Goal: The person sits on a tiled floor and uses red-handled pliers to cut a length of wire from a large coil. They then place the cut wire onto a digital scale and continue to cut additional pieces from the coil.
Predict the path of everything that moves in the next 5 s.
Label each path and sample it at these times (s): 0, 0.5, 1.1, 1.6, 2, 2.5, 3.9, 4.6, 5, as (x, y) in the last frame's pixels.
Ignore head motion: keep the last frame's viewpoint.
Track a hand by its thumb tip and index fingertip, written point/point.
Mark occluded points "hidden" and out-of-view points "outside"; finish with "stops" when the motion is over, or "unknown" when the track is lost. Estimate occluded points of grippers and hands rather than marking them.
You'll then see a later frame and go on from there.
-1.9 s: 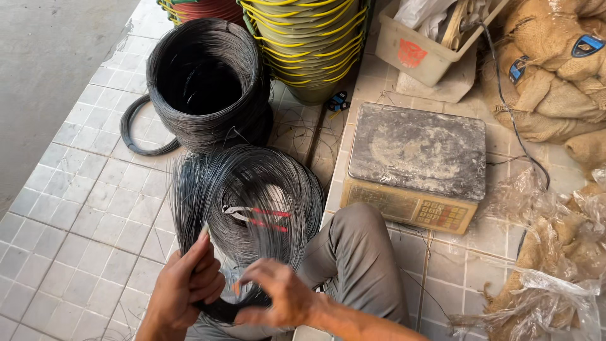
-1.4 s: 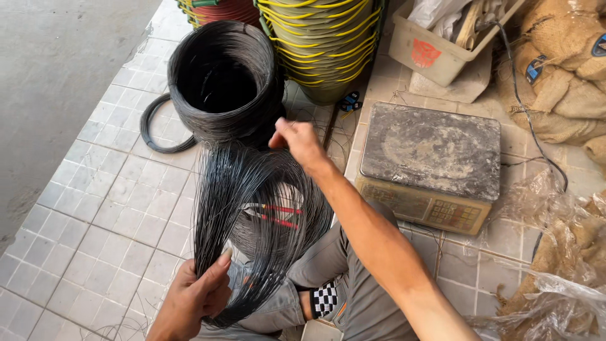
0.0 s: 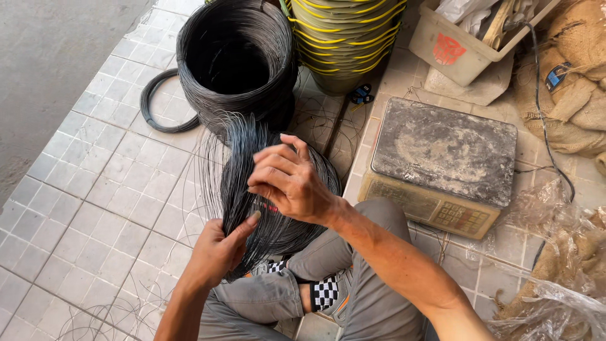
loose bundle of black wire loops: (251, 194) (262, 193) (270, 189) (285, 194) (273, 197) (267, 184) (274, 202) (280, 217) (281, 221)
left hand: (258, 218)/(233, 255) (273, 239)/(245, 256) (300, 245)/(276, 235) (291, 208)/(276, 234) (274, 216)/(269, 215) (292, 226)/(272, 218) (283, 218)/(270, 222) (241, 187)/(266, 229) (228, 198)/(252, 167)
right hand: (248, 187)/(251, 184) (274, 142)/(289, 127) (278, 186)/(282, 168) (265, 244)/(270, 245) (270, 212)/(285, 205) (276, 177)/(292, 164) (292, 184)/(298, 182) (261, 216)/(266, 200) (259, 224)/(267, 206)

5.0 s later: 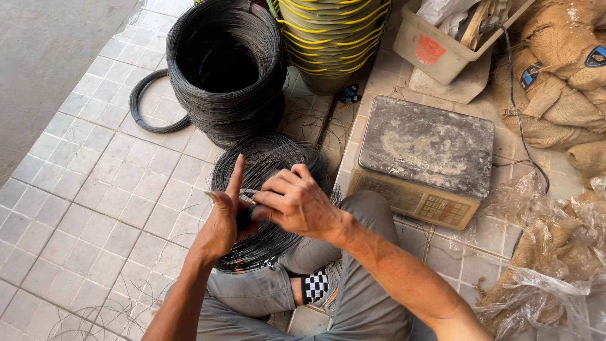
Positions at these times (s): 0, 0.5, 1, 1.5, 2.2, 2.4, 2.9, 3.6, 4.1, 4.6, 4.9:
loose bundle of black wire loops: (270, 213) (274, 218) (245, 190) (254, 207) (273, 214) (275, 214) (273, 214) (271, 218) (268, 210) (259, 212) (263, 212)
left hand: (218, 190)/(242, 162) (232, 180)/(267, 160) (266, 189)/(246, 181) (211, 183)/(254, 181) (233, 184)/(272, 210) (234, 184)/(273, 210) (247, 183)/(278, 211) (272, 212)/(266, 221) (266, 217)/(244, 234) (236, 206)/(224, 198) (221, 183)/(214, 142)
right hand: (249, 216)/(256, 199) (263, 232)/(275, 208) (259, 201)/(279, 192) (262, 192)/(266, 187) (262, 217)/(266, 204) (263, 217)/(271, 206) (262, 199)/(268, 192) (268, 191)/(275, 191) (292, 143)/(287, 117) (272, 177)/(298, 220) (271, 174)/(241, 206)

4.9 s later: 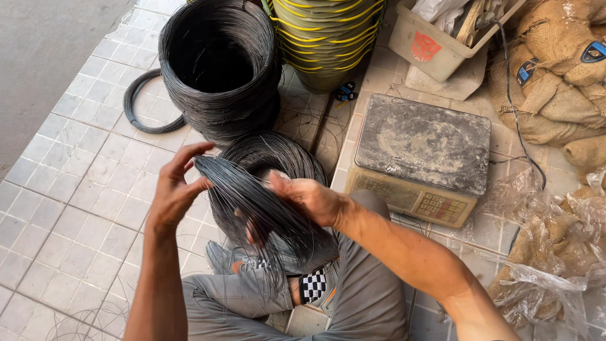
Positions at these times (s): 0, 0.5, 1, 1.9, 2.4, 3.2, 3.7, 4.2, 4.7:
loose bundle of black wire loops: (260, 213) (284, 187) (288, 182) (264, 215) (252, 212) (257, 210) (264, 211) (256, 206) (264, 214)
left hand: (218, 184)/(210, 143) (306, 286)/(301, 222) (304, 223)/(296, 238) (288, 225)/(262, 230) (252, 184)/(246, 196) (253, 190)/(257, 168) (264, 190)/(261, 193) (268, 210)/(271, 194) (266, 200)/(271, 190)
right hand: (267, 176)/(237, 208) (290, 130)/(257, 140) (311, 122)/(278, 129) (250, 203)/(254, 188) (285, 211)/(270, 206) (261, 189)/(260, 195) (254, 186)/(258, 186) (269, 205)/(268, 210) (271, 197)/(286, 215)

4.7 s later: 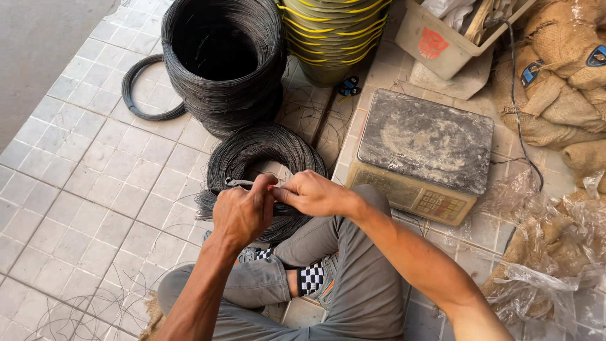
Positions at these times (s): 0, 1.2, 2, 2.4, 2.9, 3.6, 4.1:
loose bundle of black wire loops: (265, 207) (269, 216) (275, 215) (269, 220) (274, 222) stops
left hand: (268, 192)/(273, 182) (270, 196)/(274, 185) (272, 203)/(283, 175) (278, 210)/(265, 160) (278, 195)/(245, 163) (276, 192)/(243, 163) (281, 195)/(264, 206)
right hand: (272, 189)/(287, 208) (282, 218)/(281, 207) (275, 215)/(288, 217) (274, 201)/(277, 187) (271, 203)/(285, 198) (282, 234)/(273, 210) (282, 229)/(288, 214)

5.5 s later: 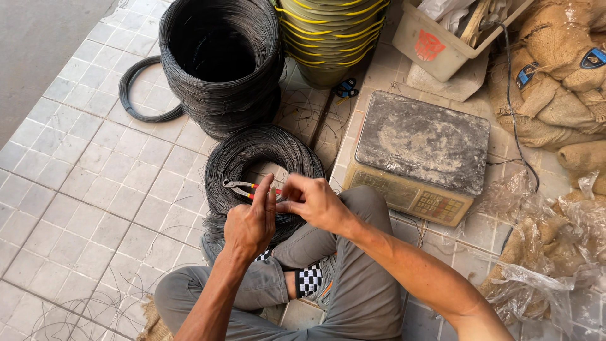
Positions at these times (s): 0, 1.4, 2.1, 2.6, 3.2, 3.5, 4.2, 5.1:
loose bundle of black wire loops: (270, 220) (272, 214) (271, 217) (266, 218) (269, 209) (268, 203) (256, 207) (262, 217)
left hand: (273, 195)/(273, 176) (277, 190)/(274, 173) (278, 189)/(273, 174) (245, 235)/(249, 187) (256, 221)/(249, 213) (254, 214)/(240, 206) (253, 233)/(246, 186) (262, 243)/(246, 243)
right hand: (275, 207)/(282, 195) (284, 215)/(293, 209) (280, 223)/(285, 208) (306, 191)/(312, 189) (305, 174)/(308, 163) (278, 181)/(287, 172) (294, 184)/(300, 185) (265, 192)/(277, 192)

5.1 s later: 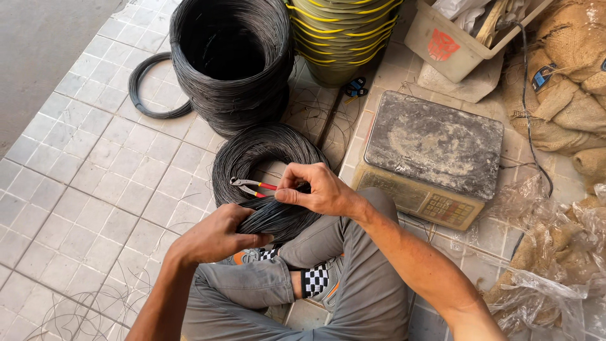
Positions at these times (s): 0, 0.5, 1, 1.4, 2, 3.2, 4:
loose bundle of black wire loops: (270, 218) (270, 216) (277, 185) (295, 188) (293, 207) (284, 215) (275, 214)
left hand: (270, 244)/(254, 243) (247, 226)/(238, 221) (265, 196)/(298, 213) (294, 213)/(283, 231) (297, 212)/(281, 223) (284, 199)/(279, 214) (269, 192)/(268, 206)
right hand: (274, 193)/(285, 193) (322, 230)/(337, 236) (282, 162)/(277, 196) (296, 173)/(290, 179) (278, 193)/(285, 183) (284, 201)/(284, 201) (296, 225)/(275, 203)

